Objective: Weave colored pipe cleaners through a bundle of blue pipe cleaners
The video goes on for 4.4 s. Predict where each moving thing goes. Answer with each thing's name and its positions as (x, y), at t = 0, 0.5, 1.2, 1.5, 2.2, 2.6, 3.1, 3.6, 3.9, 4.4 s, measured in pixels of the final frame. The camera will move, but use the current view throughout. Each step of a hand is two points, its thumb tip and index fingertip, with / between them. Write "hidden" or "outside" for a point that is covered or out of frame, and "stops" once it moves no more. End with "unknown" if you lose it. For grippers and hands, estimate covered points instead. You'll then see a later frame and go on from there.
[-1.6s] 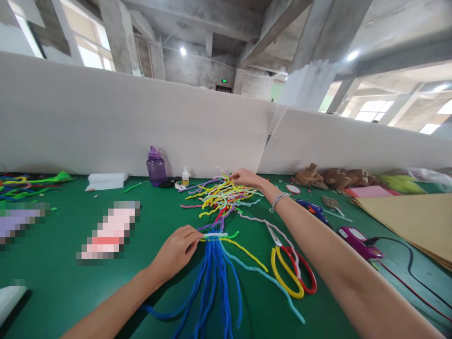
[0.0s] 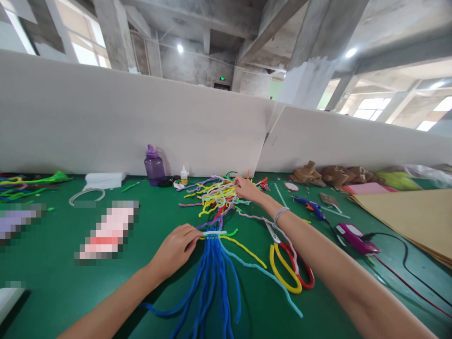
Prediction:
short light blue pipe cleaner: hidden hidden (225, 216) (230, 218) (226, 250) (229, 245) (227, 247) (246, 248) (245, 236) (243, 242)
bundle of blue pipe cleaners: (210, 269) (210, 269) (217, 253) (217, 252) (218, 267) (219, 269) (218, 268) (222, 270) stops
left hand: (197, 238)/(204, 238) (197, 239)/(204, 237) (225, 281)/(241, 273) (227, 284)/(240, 279) (206, 240)/(215, 235) (216, 254)/(225, 240) (212, 250)/(218, 242) (221, 293)/(233, 249) (223, 296)/(233, 258) (223, 281)/(228, 258)
right hand: (237, 190)/(233, 189) (246, 198)/(242, 198) (240, 220)/(235, 222) (243, 225)/(240, 228) (242, 244)/(243, 250) (232, 246)/(234, 249) (232, 248)/(235, 251) (259, 241)/(257, 246) (258, 233)/(256, 237) (252, 239)/(250, 245)

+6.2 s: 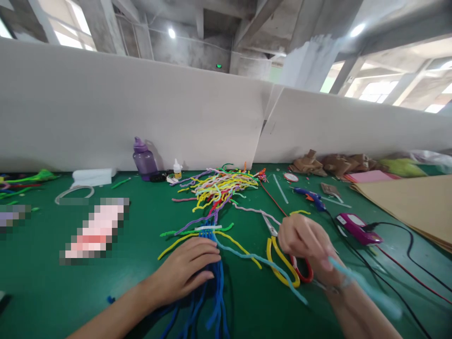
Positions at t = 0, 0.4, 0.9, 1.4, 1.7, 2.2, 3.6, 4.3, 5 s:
short light blue pipe cleaner: hidden (220, 252) (217, 246) (212, 226) (211, 228) (208, 213) (208, 216) (209, 211) (212, 214)
left hand: (211, 274)/(223, 261) (205, 249)/(208, 256) (201, 244)/(200, 257) (191, 222)/(187, 240) (186, 224)/(184, 236) (176, 211)/(174, 224) (175, 211)/(169, 221) (173, 209)/(172, 217) (168, 221)/(170, 221)

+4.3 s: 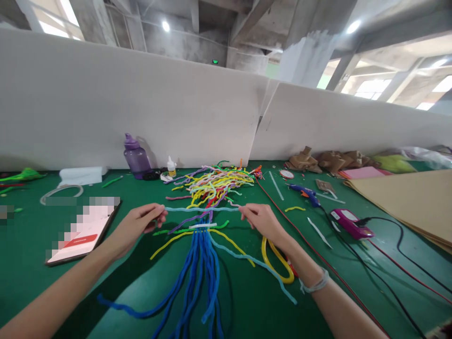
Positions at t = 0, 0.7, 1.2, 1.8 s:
left hand: (165, 208)/(164, 216) (160, 220)/(162, 220) (168, 216)/(165, 223) (160, 210)/(155, 222)
right hand: (239, 208)/(244, 222) (245, 206)/(259, 217) (245, 202)/(254, 217) (246, 204)/(261, 215)

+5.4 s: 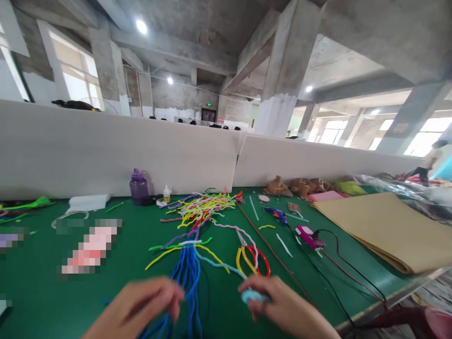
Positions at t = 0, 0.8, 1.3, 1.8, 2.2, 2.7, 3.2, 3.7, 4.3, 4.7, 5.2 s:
short light blue pipe cleaner: (253, 297) (209, 259) (207, 250) (210, 257) (206, 236) (205, 237) (203, 249) (203, 247) (208, 232) (196, 269) (207, 264)
long light blue pipe cleaner: (222, 266) (222, 266) (222, 266) (222, 266) (222, 266) (222, 266) (222, 297) (217, 303) (185, 250) (181, 235) (232, 274)
bundle of blue pipe cleaners: (188, 269) (188, 294) (189, 294) (190, 293) (190, 292) (191, 292) (190, 296) (191, 296) (192, 287) (193, 287) (193, 291)
right hand: (249, 305)/(240, 296) (211, 263)/(213, 263) (212, 259)/(210, 271) (216, 267)/(217, 272) (212, 248)/(215, 255) (214, 246)/(218, 256) (214, 263)/(213, 267) (211, 266)/(211, 269) (218, 240)/(221, 254) (210, 273)/(215, 277) (210, 265)/(219, 266)

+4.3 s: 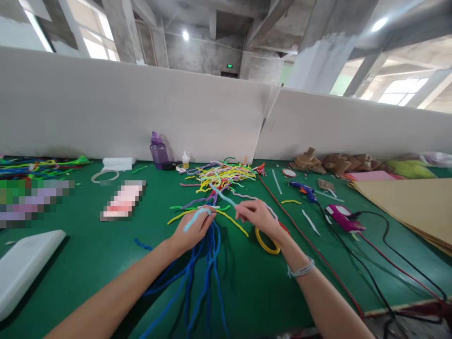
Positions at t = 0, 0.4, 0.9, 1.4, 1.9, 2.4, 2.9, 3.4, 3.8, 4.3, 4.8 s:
short light blue pipe cleaner: (224, 197) (210, 231) (222, 228) (218, 224) (215, 222) (212, 217) (212, 218) (212, 219) (211, 224) (208, 218) (223, 205)
long light blue pipe cleaner: (199, 212) (195, 197) (249, 241) (247, 237) (249, 230) (245, 215) (250, 228) (252, 223) (251, 260) stops
left hand: (214, 216)/(216, 217) (212, 212)/(217, 214) (216, 230)/(213, 233) (211, 226)/(202, 232) (204, 222)/(193, 231) (197, 210)/(193, 223) (194, 212)/(191, 223) (192, 214)/(192, 224) (196, 218)/(195, 229) (203, 222)/(202, 225) (217, 237)/(220, 235)
right hand: (235, 207)/(237, 221) (225, 236)/(230, 240) (225, 229)/(234, 231) (225, 228)/(231, 229) (230, 221)/(233, 226) (231, 222)/(235, 232) (229, 224)/(237, 233) (231, 225)/(236, 234) (232, 212)/(230, 216) (217, 229)/(217, 231) (222, 223)/(221, 226)

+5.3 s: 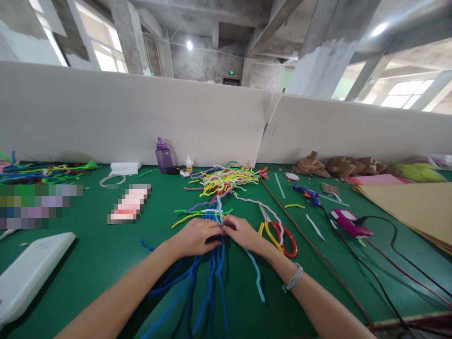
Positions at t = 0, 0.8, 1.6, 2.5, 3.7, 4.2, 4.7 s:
short light blue pipe cleaner: (220, 209) (213, 214) (214, 216) (208, 244) (203, 234) stops
bundle of blue pipe cleaners: (210, 258) (207, 257) (207, 249) (209, 254) (206, 250) (207, 252) (205, 254)
left hand: (218, 241)/(221, 237) (218, 239)/(219, 241) (208, 218)/(210, 219) (217, 239)/(208, 243) (213, 229)/(211, 232) (213, 239)/(214, 235) (203, 241)/(210, 242)
right hand: (225, 228)/(222, 229) (223, 229)/(218, 231) (223, 230)/(219, 234) (221, 236)/(216, 236) (220, 237)/(218, 237) (220, 236)/(219, 236) (224, 236)/(218, 232)

